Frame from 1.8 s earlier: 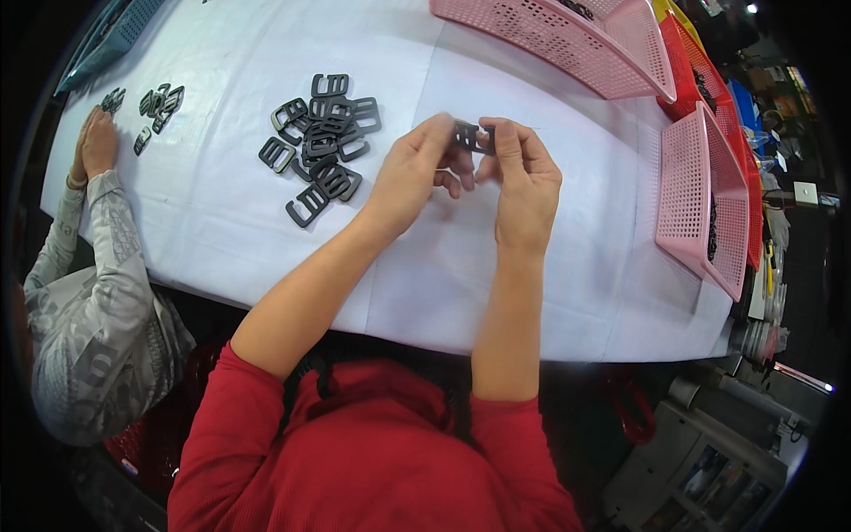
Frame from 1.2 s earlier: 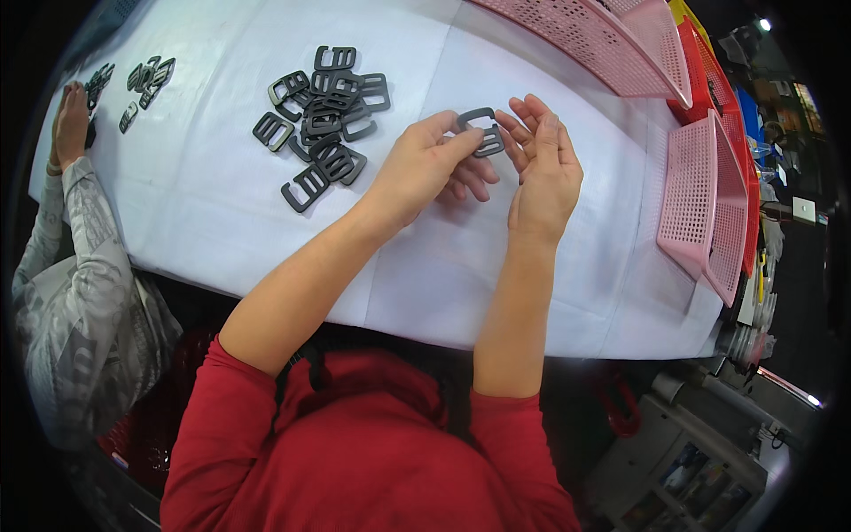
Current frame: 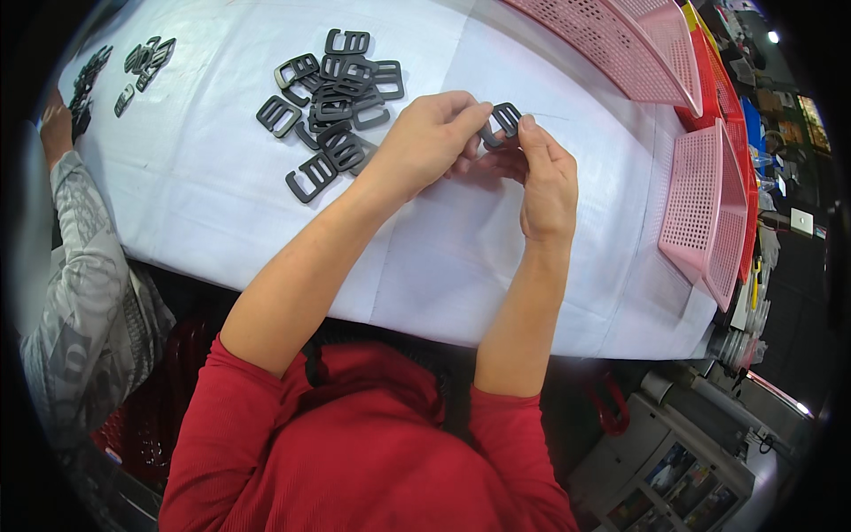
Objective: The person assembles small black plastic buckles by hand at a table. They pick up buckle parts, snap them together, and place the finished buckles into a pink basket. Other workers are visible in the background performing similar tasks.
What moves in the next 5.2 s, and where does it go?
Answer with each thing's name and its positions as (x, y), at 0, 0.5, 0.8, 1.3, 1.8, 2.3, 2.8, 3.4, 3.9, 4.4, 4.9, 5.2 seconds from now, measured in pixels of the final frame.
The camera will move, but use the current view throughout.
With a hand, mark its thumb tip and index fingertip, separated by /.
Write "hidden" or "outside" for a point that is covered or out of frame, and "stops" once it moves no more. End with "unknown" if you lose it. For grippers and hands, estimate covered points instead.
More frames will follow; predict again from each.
black plastic buckle: (500, 125) outside hidden hidden hidden hidden hidden hidden hidden hidden hidden hidden
black plastic buckle: hidden hidden hidden (475, 268) (460, 287) (447, 262) (436, 246) (441, 248) (451, 248) (480, 277) (458, 269) (470, 269)
black plastic buckle: (311, 177) (311, 177) (311, 177) (311, 177) (311, 177) (311, 177) (311, 177) (311, 177) (311, 177) (311, 177) (376, 230) (411, 235)
left hand: (491, 109)/(487, 135) (438, 93)/(438, 84) (340, 45)/(320, 46) (474, 242)/(468, 234) (461, 265)/(458, 257) (435, 242)/(440, 244) (424, 232)/(423, 236) (426, 242)/(435, 255) (433, 248)/(439, 258) (325, 193)/(299, 152) (382, 234)/(379, 187) (412, 238)/(416, 229)
right hand: (530, 116)/(496, 132) (689, 9)/(663, 4) (617, 35)/(614, 35) (514, 266)/(527, 238) (493, 277)/(500, 255) (461, 279)/(454, 279) (491, 241)/(458, 238) (476, 210)/(449, 234) (484, 219)/(458, 232) (515, 211)/(493, 256) (447, 232)/(444, 223) (443, 235)/(435, 237)

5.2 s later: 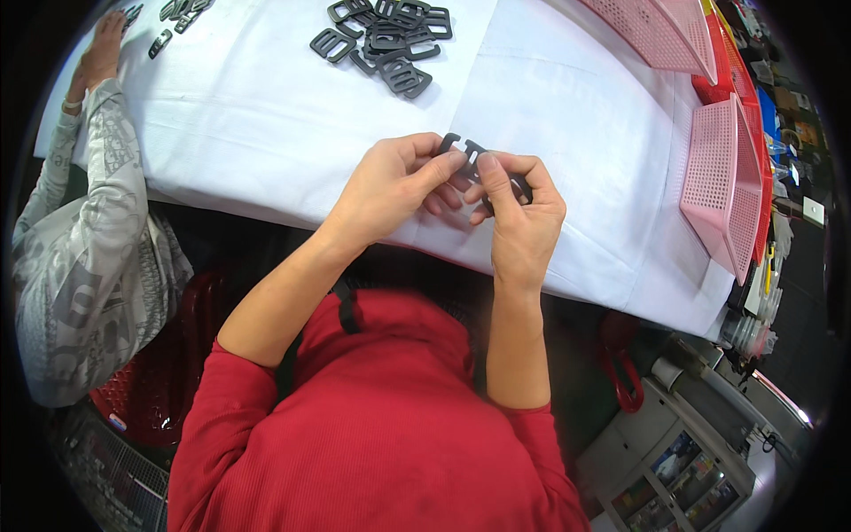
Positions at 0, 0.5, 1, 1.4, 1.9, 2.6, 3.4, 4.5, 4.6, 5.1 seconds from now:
black plastic buckle: (516, 193) (512, 187) (508, 181) (517, 176) (529, 170) (543, 132) hidden hidden hidden hidden
black plastic buckle: (461, 154) (467, 178) (460, 169) (475, 170) (489, 157) (527, 116) hidden hidden hidden hidden
black plastic buckle: (407, 80) (407, 80) (407, 80) (407, 80) (407, 80) (407, 80) (412, 72) (483, 217) (477, 219) (499, 234)
left hand: (460, 160)/(461, 157) (467, 178)/(465, 194) (462, 174)/(460, 194) (454, 150)/(479, 195) (483, 165)/(485, 169) (461, 146)/(456, 130) (401, 75)/(400, 69) (480, 204)/(475, 218) (471, 200)/(468, 215) (492, 219)/(483, 237)
right hand: (491, 157)/(482, 162) (466, 155)/(460, 152) (466, 160)/(463, 160) (483, 127)/(472, 150) (563, 128)/(515, 123) (553, 73)/(540, 94) outside (505, 189)/(485, 197) (500, 200)/(481, 199) (537, 187)/(499, 220)

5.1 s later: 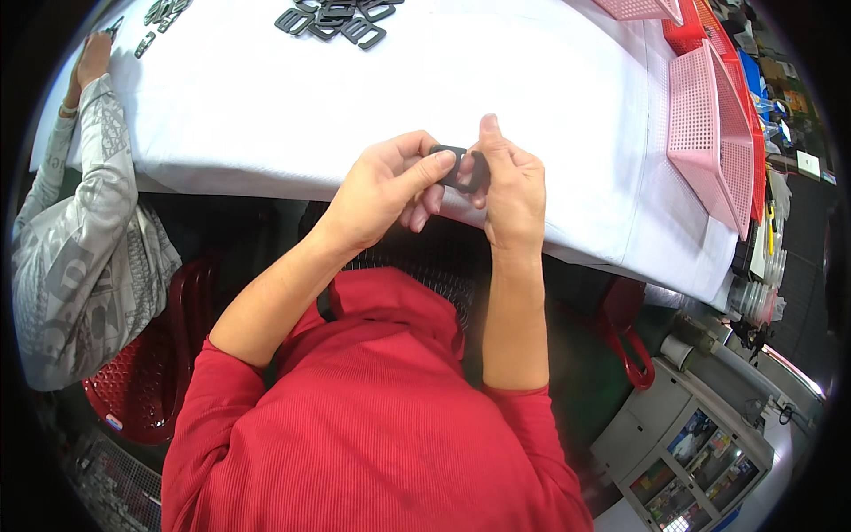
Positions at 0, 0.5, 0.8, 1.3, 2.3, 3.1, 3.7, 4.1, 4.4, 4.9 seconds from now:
black plastic buckle: (457, 168) (451, 165) (438, 146) (431, 139) (429, 137) (436, 157) (477, 12) hidden hidden hidden
black plastic buckle: hidden hidden hidden hidden hidden hidden hidden hidden (429, 40) (433, 77)
left hand: (448, 153)/(444, 176) (451, 157)/(443, 178) (427, 134)/(433, 155) (418, 115)/(425, 139) (419, 108)/(424, 134) (433, 151)/(433, 162) (385, 32)/(384, 34) outside (422, 23)/(423, 34) (431, 65)/(429, 68)
right hand: (493, 121)/(461, 161) (480, 132)/(459, 156) (650, 256)/(607, 203) (667, 399)/(682, 370) (466, 142)/(463, 123) (451, 147)/(446, 150) (500, 7)/(497, 13) outside (440, 33)/(436, 28) (450, 63)/(441, 65)

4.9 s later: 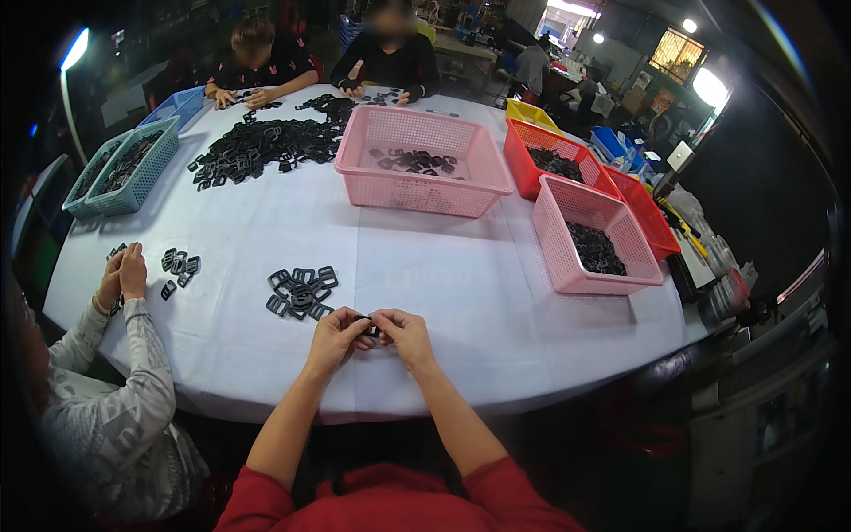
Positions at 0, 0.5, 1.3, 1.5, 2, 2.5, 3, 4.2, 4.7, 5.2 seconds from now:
black plastic buckle: (327, 277) (327, 277) (327, 277) (327, 277) (327, 277) (327, 277) (327, 277) (327, 277) (360, 307) (366, 316)
left hand: (364, 320)/(365, 321) (355, 315)/(355, 319) (364, 322)/(359, 325) (353, 315)/(351, 319) (366, 319)/(367, 327) (361, 316)/(363, 322) (368, 316)/(370, 325) (366, 318)/(363, 318) (360, 312)/(364, 307) (372, 326)/(384, 332)
right hand: (375, 315)/(371, 317) (368, 314)/(363, 316) (370, 311)/(365, 317) (368, 308)/(362, 314) (369, 308)/(366, 314) (370, 303)/(364, 313) (415, 288)/(380, 311) (327, 269)/(325, 258) (375, 308)/(381, 302) (370, 315)/(370, 317)

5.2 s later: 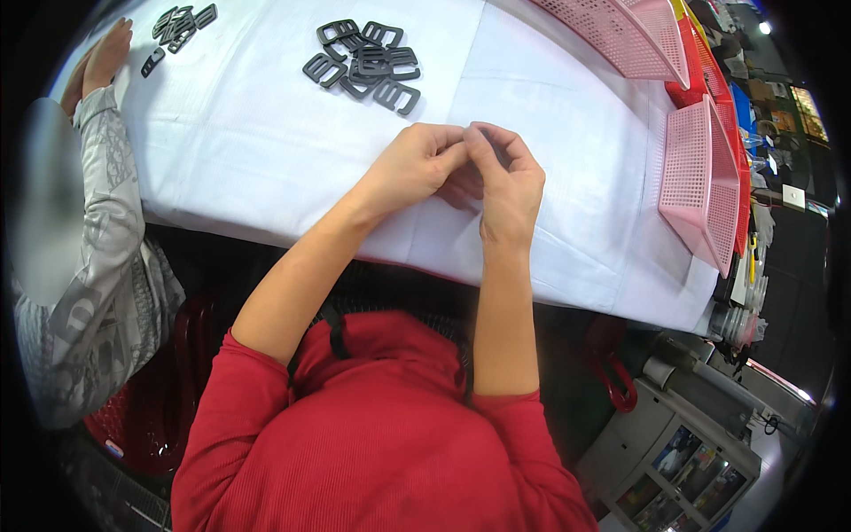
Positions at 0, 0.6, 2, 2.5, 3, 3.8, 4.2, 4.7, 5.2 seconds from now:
black plastic buckle: (471, 126) (470, 143) (460, 137) (481, 136) (463, 130) (454, 133) (450, 137) (447, 136) outside
left hand: (477, 144)/(484, 155) (463, 137)/(462, 148) (449, 102)/(455, 137) (452, 112)/(460, 130) (450, 112)/(455, 120) (450, 105)/(445, 124) (453, 108)/(446, 125) (451, 107)/(448, 126) (353, 35)/(349, 19)
right hand: (481, 127)/(474, 127) (477, 124)/(468, 131) (472, 152)/(471, 136) (520, 123)/(523, 117) unknown

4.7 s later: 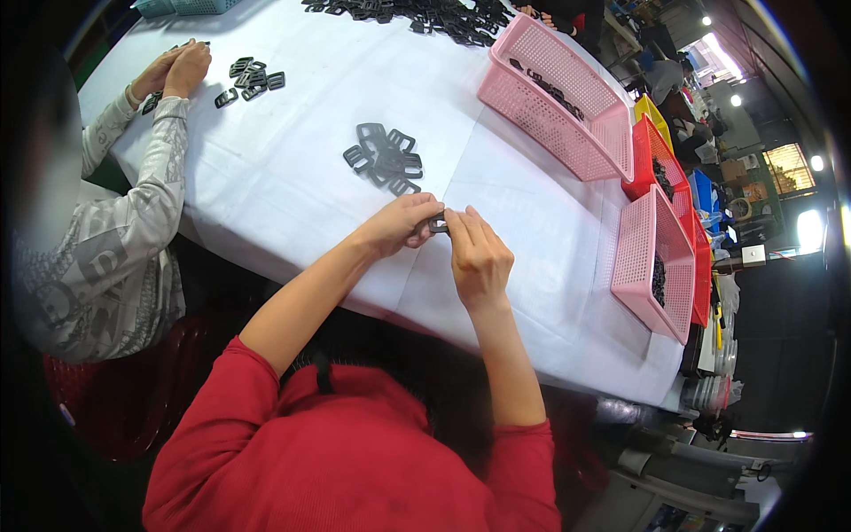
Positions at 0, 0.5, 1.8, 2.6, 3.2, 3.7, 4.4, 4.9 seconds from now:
black plastic buckle: (437, 222) (554, 103) hidden hidden hidden hidden hidden hidden
black plastic buckle: (371, 136) hidden (427, 235) (451, 306) (458, 302) (452, 295) (436, 260) (441, 260)
left hand: (443, 202)/(439, 216) (380, 134)/(379, 120) (420, 220)/(422, 222) (452, 278)/(443, 299) (457, 278)/(455, 298) (452, 271)/(451, 290) (434, 261)/(433, 267) (432, 268)/(438, 262)
right hand: (458, 231)/(455, 212) (565, 108)/(566, 107) unknown

